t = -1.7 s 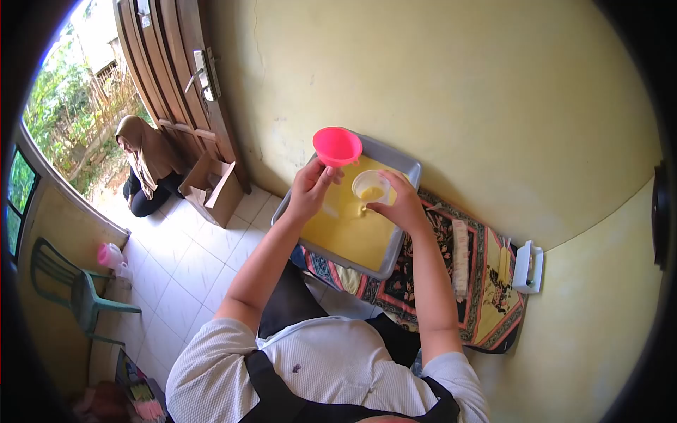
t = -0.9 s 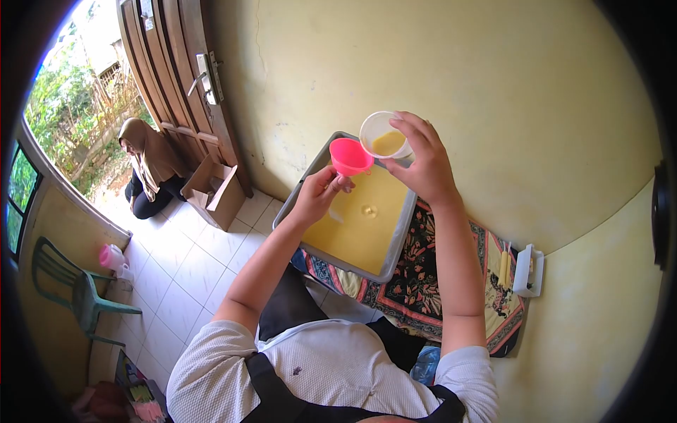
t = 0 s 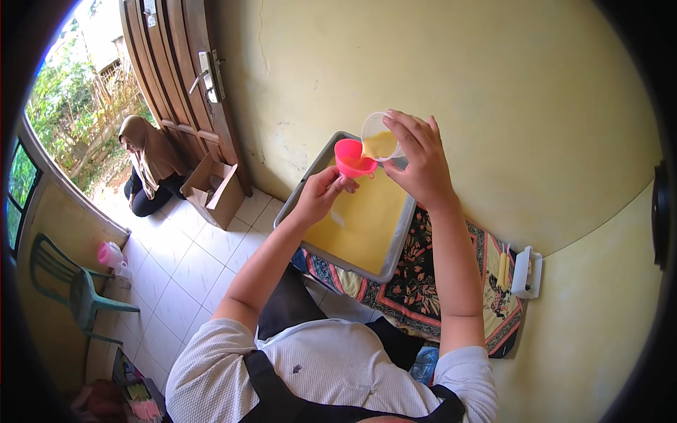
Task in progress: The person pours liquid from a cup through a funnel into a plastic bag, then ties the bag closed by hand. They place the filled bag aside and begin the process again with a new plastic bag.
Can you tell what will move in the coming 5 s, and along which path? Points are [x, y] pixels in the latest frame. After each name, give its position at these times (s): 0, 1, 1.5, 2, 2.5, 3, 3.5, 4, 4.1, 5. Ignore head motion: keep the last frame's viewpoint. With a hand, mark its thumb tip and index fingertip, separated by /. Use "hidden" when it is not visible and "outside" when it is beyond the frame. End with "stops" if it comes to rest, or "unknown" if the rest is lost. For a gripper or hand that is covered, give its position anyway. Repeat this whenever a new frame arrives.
pink plastic funnel: [354, 160] [350, 155] [354, 151] [357, 150] [358, 151] [360, 155] [355, 151] [385, 166] [401, 163] [441, 238]
clear plastic cup: [383, 137] [377, 134] [382, 131] [392, 127] [400, 122] [428, 150] [436, 235] [459, 252] stops
narrow clear plastic bag: [337, 211] [333, 208] [337, 205] [338, 205] [343, 207] [344, 207] [347, 202] [360, 215] [365, 217] [357, 213]
left hand: [346, 177]/[352, 179] [343, 172]/[352, 172] [347, 168]/[357, 166] [348, 167]/[358, 166] [349, 169]/[360, 168] [349, 171]/[359, 172] [348, 168]/[358, 169] [368, 181]/[375, 180] [369, 183]/[375, 182] [355, 183]/[360, 185]
right hand: [386, 159]/[384, 119] [386, 156]/[377, 118] [391, 152]/[377, 116] [387, 147]/[370, 124] [387, 154]/[368, 135] [418, 171]/[440, 141] [423, 242]/[443, 237] [400, 193]/[414, 171] [407, 186]/[415, 174] [441, 251]/[445, 245]

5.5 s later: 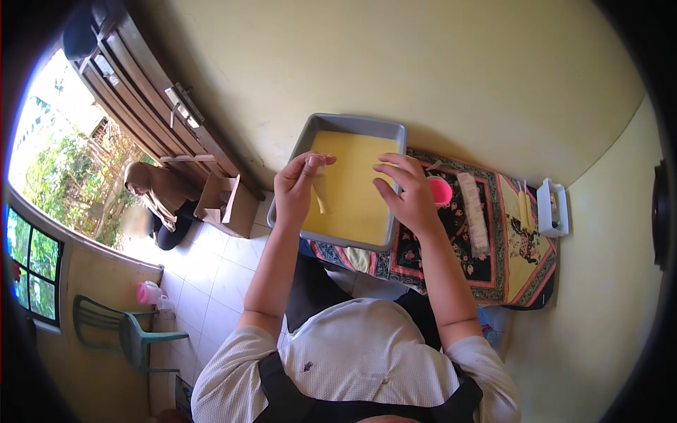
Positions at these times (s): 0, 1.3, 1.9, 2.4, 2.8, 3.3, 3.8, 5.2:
narrow clear plastic bag: [319, 190] [345, 183] [354, 147] [347, 186] [339, 190] [355, 145] [300, 190] [343, 178]
left hand: [313, 159]/[324, 158] [338, 154]/[354, 165] [351, 158]/[344, 166] [355, 157]/[345, 165] [345, 151]/[347, 158] [349, 156]/[344, 163] [356, 161]/[348, 168] [336, 145]/[347, 143]
right hand: [378, 181]/[379, 167] [346, 148]/[333, 152] [351, 147]/[334, 151] [354, 143]/[345, 146] [353, 138]/[340, 144] [352, 148]/[336, 149] [353, 145]/[347, 147] [342, 119]/[342, 132]

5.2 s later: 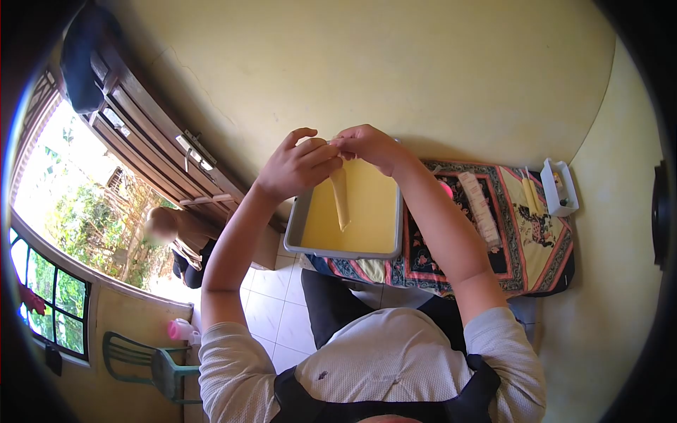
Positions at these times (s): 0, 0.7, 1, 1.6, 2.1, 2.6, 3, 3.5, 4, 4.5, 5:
narrow clear plastic bag: [340, 195] [339, 191] [344, 196] [343, 202] [345, 204] [342, 188] [343, 194] [344, 202] [348, 200] [343, 188] [356, 194]
left hand: [328, 167]/[337, 163] [332, 176]/[339, 171] [332, 172]/[340, 167] [333, 176]/[340, 174] [335, 178]/[342, 175] [326, 169]/[335, 164] [332, 171]/[340, 167] [336, 176]/[342, 174] [338, 179]/[349, 176] [323, 169]/[333, 164] [340, 174]/[345, 172]
right hand: [330, 143]/[334, 155] [349, 165]/[351, 166] [343, 175]/[338, 164] [346, 175]/[347, 177] [350, 180]/[350, 178] [364, 171]/[359, 159] [344, 166]/[341, 157] [349, 173]/[343, 172] [350, 171]/[347, 170] [341, 163]/[336, 159] [346, 165]/[342, 163]

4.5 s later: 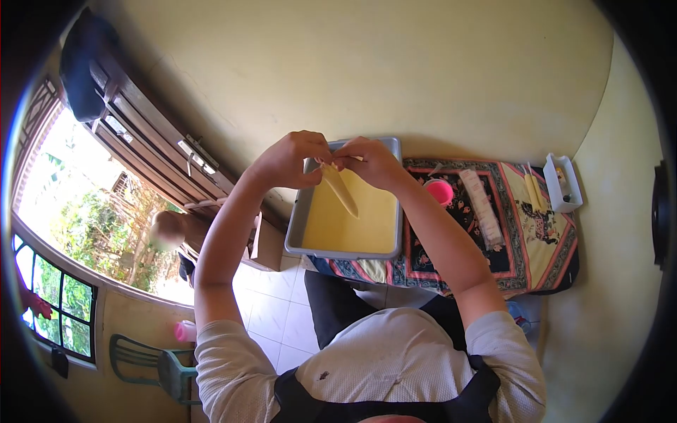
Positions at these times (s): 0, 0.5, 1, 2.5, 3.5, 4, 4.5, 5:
narrow clear plastic bag: [340, 189] [352, 196] [353, 194] [352, 207] [341, 205] [358, 193] stops
left hand: [319, 171]/[329, 166] [335, 176]/[340, 174] [332, 175]/[338, 172] [344, 173]/[345, 165] [347, 177]/[344, 171] [350, 173]/[341, 172] [350, 180]/[336, 172] [347, 184]/[339, 173]
right hand: [337, 165]/[332, 161] [343, 166]/[338, 165] [346, 170]/[341, 166] [353, 178]/[351, 175] [356, 193]/[352, 186] [357, 179]/[360, 171] [359, 186]/[363, 165] [359, 183]/[360, 172]

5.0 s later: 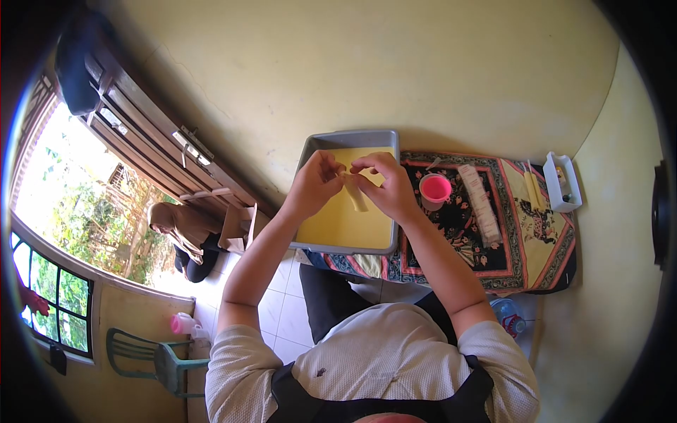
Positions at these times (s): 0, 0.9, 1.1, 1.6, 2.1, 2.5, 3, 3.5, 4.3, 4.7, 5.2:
narrow clear plastic bag: [354, 191] [359, 213] [357, 211] [356, 208] [355, 209] [358, 211] [355, 209] [356, 209] [362, 202] [350, 200] [344, 195]
left hand: [343, 177]/[335, 166] [345, 190]/[341, 178] [342, 186]/[337, 174] [345, 183]/[336, 177] [342, 186]/[332, 173] [343, 190]/[329, 173] [342, 184]/[331, 167] [341, 175]/[336, 166] [352, 189]/[349, 174] [341, 179]/[342, 172] [327, 170]/[339, 167]
right hand: [355, 177]/[356, 165] [360, 187]/[365, 182] [360, 185]/[363, 178] [358, 185]/[361, 178] [359, 187]/[361, 184] [351, 191]/[355, 185] [350, 186]/[352, 180] [353, 186]/[346, 180] [354, 186]/[357, 177] [350, 182]/[352, 176] [340, 155]/[341, 152]

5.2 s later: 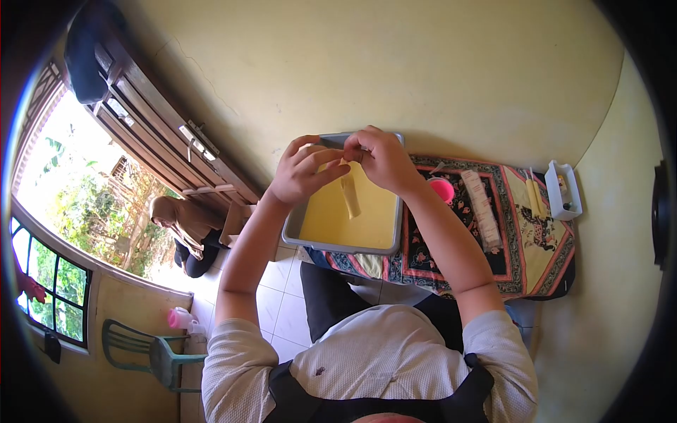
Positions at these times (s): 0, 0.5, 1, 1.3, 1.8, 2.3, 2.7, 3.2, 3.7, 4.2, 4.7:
narrow clear plastic bag: [350, 194] [349, 202] [357, 202] [346, 194] [348, 205] [365, 193] [359, 208] [359, 200] [366, 192] [367, 173] [366, 187]
left hand: [335, 169]/[347, 165] [343, 173]/[352, 170] [342, 177]/[350, 177] [341, 170]/[349, 174] [341, 171]/[351, 176] [341, 178]/[350, 174] [346, 180]/[345, 172] [349, 172]/[346, 165] [355, 165]/[344, 161] [357, 162]/[347, 161] [355, 172]/[347, 163]
right hand: [348, 154]/[349, 151] [353, 151]/[353, 151] [355, 178]/[356, 175] [350, 178]/[348, 169] [353, 178]/[352, 175] [356, 174]/[352, 172] [352, 184]/[352, 178] [358, 184]/[353, 180] [359, 169]/[365, 160] stops

